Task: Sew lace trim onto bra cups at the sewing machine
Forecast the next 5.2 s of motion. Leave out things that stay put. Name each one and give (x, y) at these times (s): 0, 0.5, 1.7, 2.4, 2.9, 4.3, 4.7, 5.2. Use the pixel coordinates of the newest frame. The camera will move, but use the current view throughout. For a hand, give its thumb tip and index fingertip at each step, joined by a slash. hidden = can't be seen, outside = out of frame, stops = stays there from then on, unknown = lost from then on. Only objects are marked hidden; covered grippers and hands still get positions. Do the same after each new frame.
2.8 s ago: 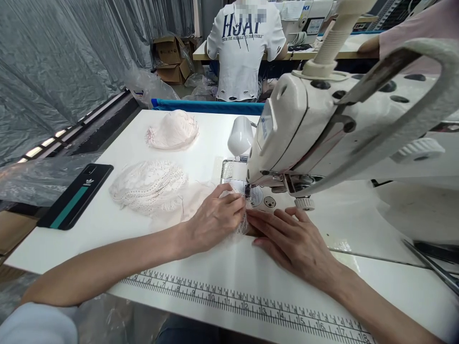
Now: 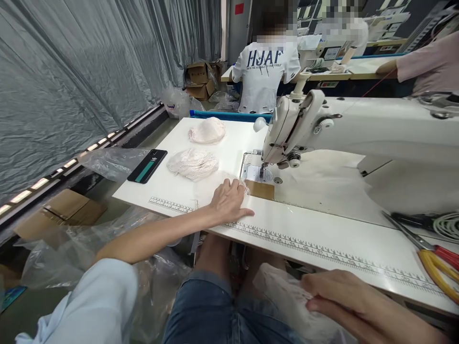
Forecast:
pale lace and mesh cup piece: (290, 301) outside (238, 298) (238, 291) (240, 297) (240, 298) (239, 297) (242, 293)
pale lace and mesh cup piece: (228, 189) (262, 277) (233, 284) (235, 280) (237, 286) (236, 288) (235, 288) (236, 283)
left hand: (252, 208)/(241, 194) (247, 252)/(247, 246) (242, 306)/(234, 292) (239, 296)/(235, 278) (241, 295)/(238, 297) (234, 304)/(234, 290) (228, 294)/(233, 294) (226, 295)/(232, 291)
right hand: (308, 301)/(303, 306) outside (243, 288)/(247, 294) (244, 285)/(243, 277) (242, 290)/(242, 279) (245, 298)/(242, 297) (244, 295)/(243, 296) (250, 288)/(250, 288)

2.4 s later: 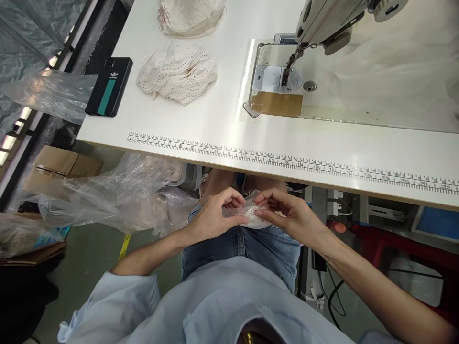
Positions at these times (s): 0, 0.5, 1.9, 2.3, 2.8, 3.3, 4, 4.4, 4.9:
pale lace and mesh cup piece: (250, 216) (251, 220) (251, 221) (249, 220) (252, 216) (251, 218) (246, 223) stops
pale lace and mesh cup piece: (249, 209) (251, 213) (251, 215) (250, 215) (252, 210) (251, 213) (246, 218) stops
left hand: (250, 220)/(245, 205) (252, 219)/(249, 220) (245, 225)/(243, 215) (239, 219)/(242, 218) (236, 220)/(241, 215) (231, 224)/(237, 221) (237, 227)/(237, 226) (248, 230)/(244, 228) (244, 228)/(241, 228)
right hand: (256, 211)/(254, 204) (255, 215)/(252, 206) (258, 221)/(253, 219) (256, 218)/(253, 218) (262, 212)/(259, 211) (262, 216)/(259, 214) (250, 226)/(249, 224) stops

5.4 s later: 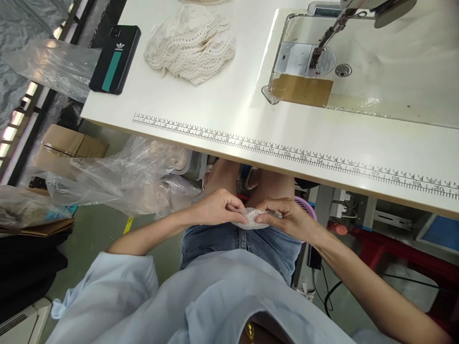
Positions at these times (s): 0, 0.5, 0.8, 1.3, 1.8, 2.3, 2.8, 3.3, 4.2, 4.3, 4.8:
pale lace and mesh cup piece: (252, 220) (251, 221) (250, 221) (251, 218) (253, 223) (261, 218) (255, 217) (258, 219) (262, 223) (262, 222) (258, 221)
pale lace and mesh cup piece: (252, 215) (251, 217) (250, 215) (251, 213) (253, 218) (261, 212) stops
left hand: (249, 222)/(246, 222) (250, 226)/(249, 217) (254, 221)/(248, 220) (252, 220)/(239, 220) (256, 222)/(249, 221) (258, 221)/(251, 214) (250, 217)/(248, 217) (241, 222)/(242, 220) (244, 223)/(249, 219) stops
right hand: (255, 221)/(251, 220) (251, 220)/(250, 223) (251, 217)/(253, 222) (257, 219)/(256, 222) (258, 221)/(257, 222) (267, 213)/(270, 218) (272, 218)/(268, 218) (267, 218)/(266, 218) (280, 219)/(281, 220) (280, 220)/(280, 219) (278, 216)/(278, 218)

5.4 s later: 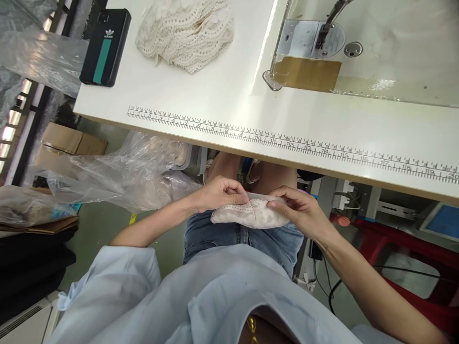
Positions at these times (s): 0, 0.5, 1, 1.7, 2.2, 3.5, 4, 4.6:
pale lace and mesh cup piece: (252, 214) (252, 211) (253, 212) (252, 210) (250, 208) (262, 206) (321, 180) outside
pale lace and mesh cup piece: (255, 206) (256, 204) (256, 204) (256, 203) (254, 201) (258, 201) (233, 199) (286, 198)
left hand: (252, 201)/(248, 202) (254, 199)/(250, 202) (253, 199)/(249, 201) (254, 197)/(248, 201) (254, 190)/(243, 202) (247, 186)/(243, 200) (257, 203)/(257, 201) (348, 177)/(332, 174)
right hand: (267, 203)/(263, 202) (271, 200)/(268, 199) (275, 197)/(271, 196) (279, 191)/(271, 193) (281, 192)/(274, 195) (309, 190)/(305, 193) unknown

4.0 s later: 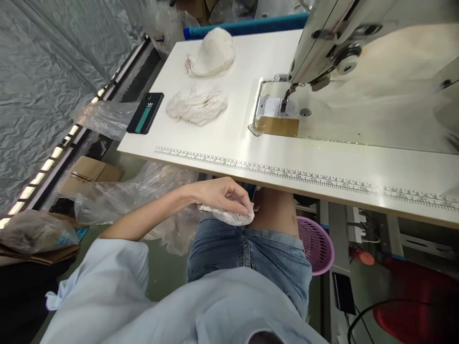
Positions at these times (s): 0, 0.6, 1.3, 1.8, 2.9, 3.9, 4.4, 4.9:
pale lace and mesh cup piece: (310, 204) (423, 142) stops
pale lace and mesh cup piece: (231, 214) (262, 206) (271, 158) (265, 154) (266, 159) (274, 154) (273, 155) (269, 156)
left hand: (249, 216)/(250, 216) (293, 190)/(290, 191) (269, 185)/(261, 180) (263, 176)/(269, 177) (264, 181)/(271, 177) (269, 172)/(263, 175) (266, 170)/(268, 170) (266, 173)/(266, 172)

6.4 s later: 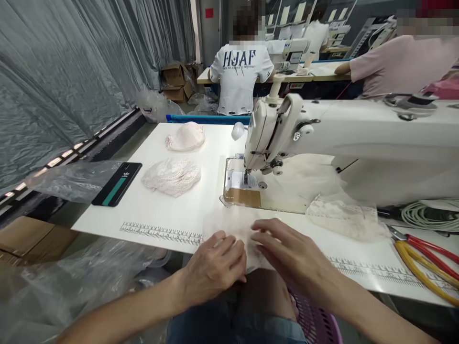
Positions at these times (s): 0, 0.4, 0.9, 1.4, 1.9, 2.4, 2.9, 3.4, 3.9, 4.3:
pale lace and mesh cup piece: (237, 234) (237, 209) (242, 176) (243, 177) (240, 174) (240, 174) (238, 167) (223, 220) (208, 343) outside
left hand: (248, 273)/(244, 253) (252, 267)/(244, 233) (252, 198)/(247, 186) (249, 194)/(248, 185) (250, 196)/(240, 195) (248, 198)/(240, 192) (236, 176)/(235, 178) (207, 234)/(213, 240) (192, 323)/(212, 333) outside
right hand: (270, 249)/(258, 245) (254, 213)/(251, 203) unknown

